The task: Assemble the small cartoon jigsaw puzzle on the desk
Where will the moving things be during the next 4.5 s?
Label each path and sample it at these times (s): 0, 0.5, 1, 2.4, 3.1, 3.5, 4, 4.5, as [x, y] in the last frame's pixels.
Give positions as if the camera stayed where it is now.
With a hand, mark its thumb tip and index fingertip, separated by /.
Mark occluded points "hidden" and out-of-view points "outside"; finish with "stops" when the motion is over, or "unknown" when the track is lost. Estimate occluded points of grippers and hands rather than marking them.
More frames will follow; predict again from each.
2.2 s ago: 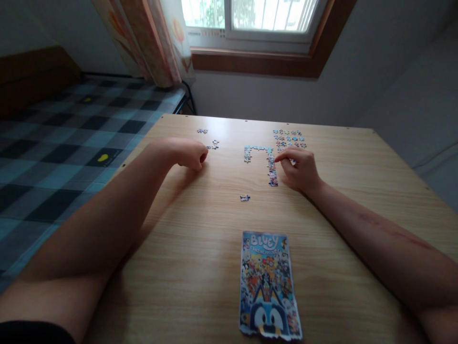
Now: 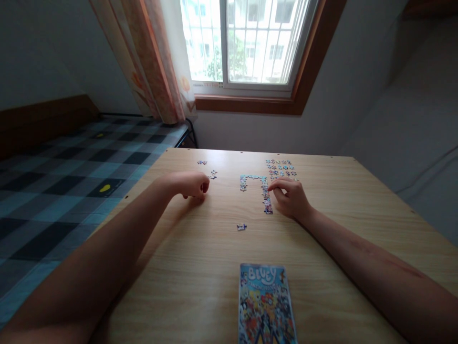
small blue-white jigsaw piece: hidden [236, 203] [235, 202] [192, 195] stops
small multicolored jigsaw piece: [205, 162] [205, 162] [205, 162] [205, 162] [222, 188] [236, 209] [235, 208] [239, 205]
left hand: [202, 200]/[203, 197] [235, 202]/[232, 199] [232, 202]/[233, 199] [203, 170]/[202, 166] [227, 175]/[225, 179] [234, 205]/[239, 207] [232, 206]/[241, 211] [238, 203]/[236, 204]

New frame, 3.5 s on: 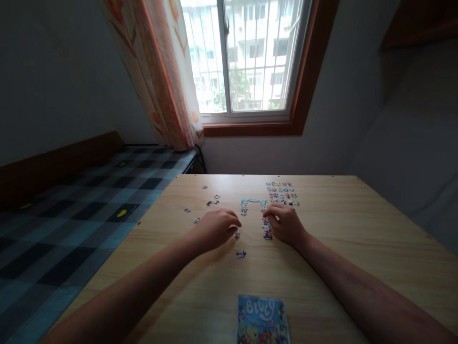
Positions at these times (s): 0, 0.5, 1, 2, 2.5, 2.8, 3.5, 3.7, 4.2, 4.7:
small multicolored jigsaw piece: [237, 235] [237, 234] [240, 231] [245, 215] [244, 216] [244, 216] [244, 217] [246, 214] stops
left hand: [236, 230]/[241, 232] [234, 231]/[243, 236] [240, 228]/[239, 229] [245, 217]/[242, 219] [243, 217]/[243, 218] [243, 218]/[243, 218] [242, 215]/[242, 219] [244, 215]/[243, 217] [249, 218]/[246, 220] [249, 220]/[246, 222]
right hand: [270, 215]/[264, 221] [271, 214]/[266, 220] [270, 214]/[265, 220] [259, 217]/[247, 215] [259, 220]/[245, 219] [259, 220]/[245, 220] [260, 220]/[246, 220] [261, 219]/[248, 219] stops

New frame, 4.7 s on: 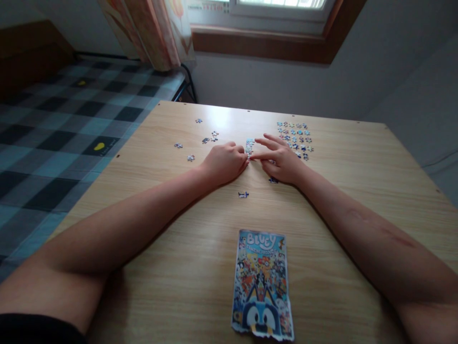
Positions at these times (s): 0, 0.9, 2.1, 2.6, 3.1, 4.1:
left hand: [249, 162]/[244, 164] [239, 156]/[242, 156] [242, 158]/[245, 159] [227, 156]/[236, 161] [223, 156]/[230, 161] [225, 155]/[231, 160]
right hand: [263, 159]/[250, 160] [272, 144]/[261, 144] [274, 146]/[264, 147] [279, 144]/[268, 143] [276, 143]/[265, 142] [287, 164]/[277, 158]

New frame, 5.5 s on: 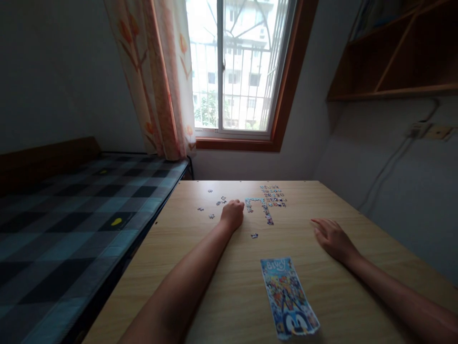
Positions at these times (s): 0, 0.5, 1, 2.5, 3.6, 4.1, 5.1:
left hand: [237, 210]/[242, 211] [237, 211]/[242, 212] [237, 211]/[241, 212] [239, 212]/[240, 214] [244, 216]/[244, 219] [241, 218]/[244, 218] [253, 227]/[248, 236]

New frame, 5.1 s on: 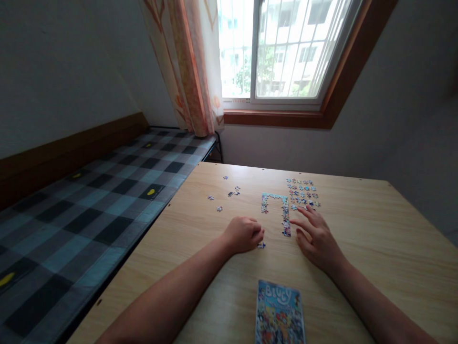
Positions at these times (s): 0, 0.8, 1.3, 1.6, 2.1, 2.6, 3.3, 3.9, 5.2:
left hand: [262, 232]/[254, 240] [261, 232]/[253, 240] [261, 231]/[253, 239] [260, 233]/[253, 239] [263, 232]/[256, 239] [207, 190]/[209, 184] [209, 197]/[211, 196] [214, 196]/[211, 195] [210, 193]/[212, 190]

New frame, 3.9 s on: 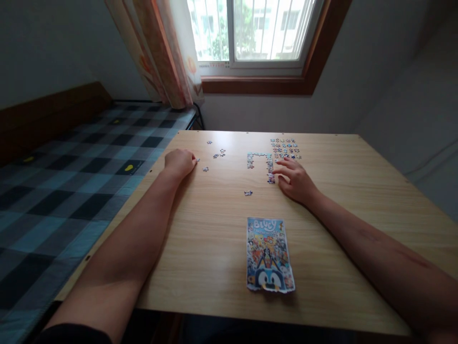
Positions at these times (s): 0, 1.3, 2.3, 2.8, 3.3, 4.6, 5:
small blue-white jigsaw piece: [205, 169] [205, 169] [205, 169] [205, 169] [204, 168] hidden [227, 175]
left hand: [196, 161]/[193, 161] [191, 158]/[193, 157] [191, 159]/[194, 159] [196, 164]/[198, 166] [202, 170]/[204, 171] [199, 180]/[201, 180] [224, 175]/[226, 175]

